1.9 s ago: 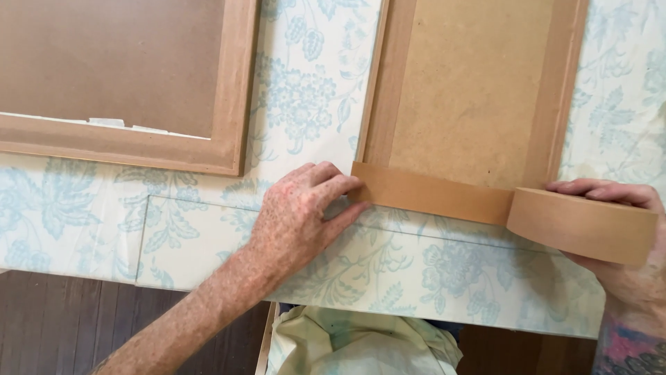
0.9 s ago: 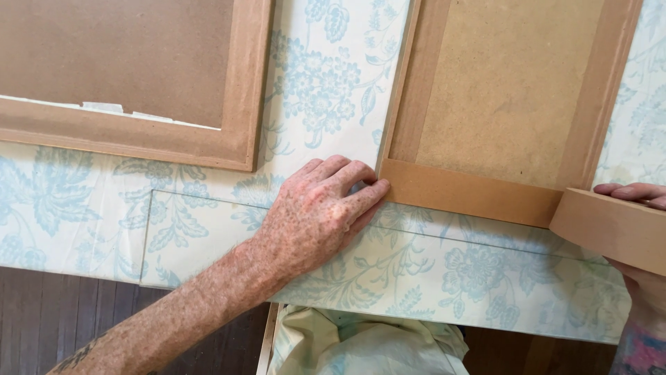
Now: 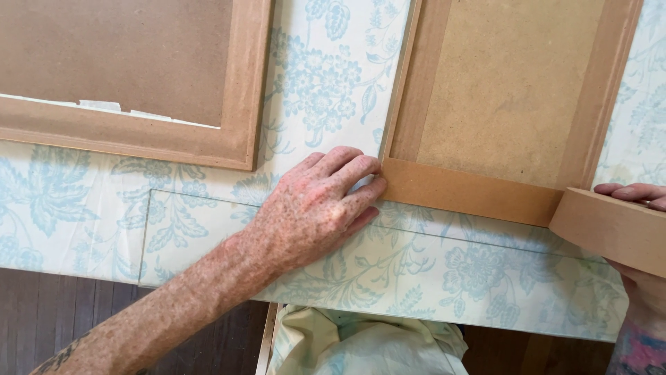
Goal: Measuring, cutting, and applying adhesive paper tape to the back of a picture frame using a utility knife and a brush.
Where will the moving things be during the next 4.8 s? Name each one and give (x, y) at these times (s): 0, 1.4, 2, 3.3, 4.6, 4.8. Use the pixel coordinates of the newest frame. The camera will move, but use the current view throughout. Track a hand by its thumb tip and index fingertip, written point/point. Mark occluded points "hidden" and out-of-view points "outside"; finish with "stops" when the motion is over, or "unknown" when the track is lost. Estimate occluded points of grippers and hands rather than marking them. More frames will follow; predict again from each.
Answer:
brown paper tape roll: (612, 229) outside outside outside outside outside
brown paper tape strip: (468, 193) (492, 193) (496, 195) (476, 196) (489, 197) (518, 257)
left hand: (373, 207)/(377, 182) (393, 191)/(393, 182) (388, 190)/(390, 183) (386, 191)/(384, 186) (579, 219)/(577, 195) (601, 235)/(586, 242)
right hand: (609, 249)/(642, 197) (657, 261)/outside (664, 251)/outside (640, 251)/(658, 202) outside outside

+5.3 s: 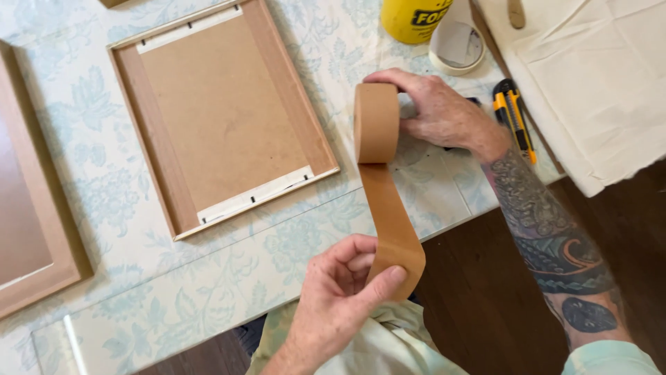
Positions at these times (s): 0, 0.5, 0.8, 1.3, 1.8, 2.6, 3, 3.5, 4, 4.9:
brown paper tape roll: (377, 123) (372, 89) stops
brown paper tape strip: (401, 266) (382, 228) (371, 208) (373, 188) (385, 181) (381, 178) (380, 177) (385, 180) (379, 191) (377, 201)
left hand: (396, 270)/(391, 248) (398, 191)/(388, 176) (398, 143)/(372, 109) (391, 114)/(390, 95) (391, 109)/(389, 104) (381, 107)/(381, 90) (381, 107)/(372, 98) (388, 113)/(382, 106) (386, 126)/(369, 111) (396, 131)/(369, 120)
right hand: (390, 123)/(366, 79) (408, 185)/(406, 145) (412, 134)/(405, 112) (411, 107)/(407, 93) (412, 98)/(405, 93) (412, 93)/(403, 91) (410, 92)/(402, 88) (416, 99)/(406, 89) (461, 111)/(453, 112) (416, 114)/(404, 117)

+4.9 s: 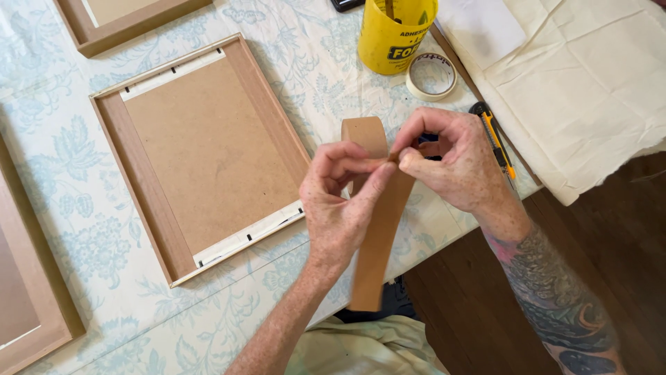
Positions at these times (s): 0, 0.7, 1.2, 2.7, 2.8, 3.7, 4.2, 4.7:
brown paper tape strip: (379, 234) (379, 228) (381, 234) (378, 224) (383, 229) (382, 229) (384, 233) (387, 224)
black and orange utility knife: (494, 144) (494, 144) (494, 144) (494, 144) (497, 149) (586, 152) (524, 129) (512, 127)
left hand: (391, 168)/(364, 159) (383, 169)/(354, 159) (391, 173)/(364, 162) (363, 170)/(344, 150) (364, 169)/(351, 149) (358, 165)/(358, 152) (375, 180)/(371, 157) (377, 167)/(380, 166)
right hand: (407, 149)/(396, 153) (425, 149)/(416, 138) (380, 161)/(374, 153) (487, 134)/(504, 121) (482, 149)/(508, 126) (527, 155)/(516, 145) (478, 132)/(467, 128) (470, 132)/(459, 129)

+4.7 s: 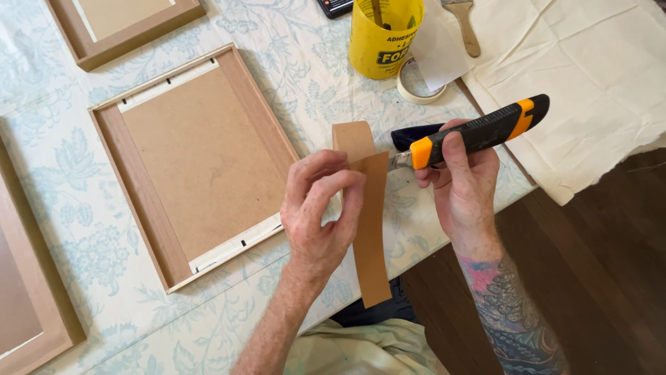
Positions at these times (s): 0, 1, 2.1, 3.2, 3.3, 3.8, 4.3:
brown paper tape strip: (368, 229) (371, 231) (361, 237) (371, 225) (365, 202) (366, 192) (354, 167)
black and orange utility knife: (470, 134) (462, 136) (477, 129) (617, 105) (544, 108) (461, 137) (457, 136)
left hand: (358, 173)/(358, 173) (369, 175)/(350, 147) (371, 181)/(354, 151) (366, 168)/(370, 154) (356, 143)/(356, 124) (343, 115)/(327, 82) (307, 115)/(289, 86)
right hand: (452, 136)/(442, 133) (441, 135)/(435, 129) (463, 129)/(458, 122) (577, 105)/(584, 88) (527, 124)/(529, 116) (451, 152)/(475, 132) (361, 146)/(343, 83)

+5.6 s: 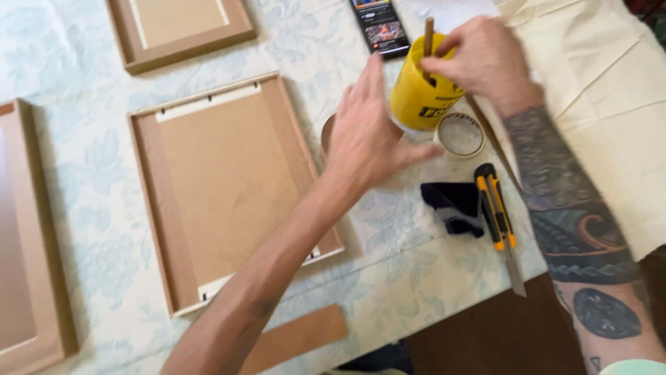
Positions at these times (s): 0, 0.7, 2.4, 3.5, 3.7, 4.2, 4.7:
brown paper tape strip: (297, 337) (297, 337) (297, 337) (278, 331) (274, 331) (267, 338) (261, 346)
foam brush with wooden handle: (429, 50) (466, 43) (438, 175) outside outside (332, 365) outside
yellow plastic container: (427, 85) (434, 83) (416, 105) stops
left hand: (440, 153)/(374, 57) (435, 120)/(428, 51) (270, 274)/(263, 245) outside outside outside outside
right hand: (423, 59)/(438, 51) (455, 45)/(471, 45) (490, 190)/(474, 189) outside (260, 370)/(258, 360) (367, 323)/(370, 313) outside

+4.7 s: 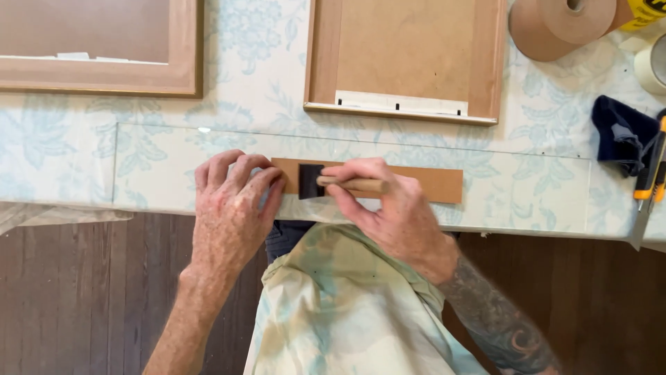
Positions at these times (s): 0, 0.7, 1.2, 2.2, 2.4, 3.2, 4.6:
brown paper tape strip: (364, 181) (364, 182) (376, 182) (369, 187) (371, 186) (377, 193) (377, 171)
foam brush with wooden handle: (339, 182) (495, 188) (583, 163) (270, 159) (302, 166) hidden hidden
left hand: (280, 177)/(277, 175) (282, 178)/(278, 175) (318, 206)/(328, 191) (427, 236)/(386, 193) (425, 238)/(387, 191) (403, 215)/(404, 188) (299, 193)/(282, 137)
right hand: (340, 195)/(346, 177) (489, 192)/(506, 179) (565, 154)/(567, 145) (268, 168)/(270, 155) (300, 177)/(304, 160) outside (441, 184)/(464, 167)

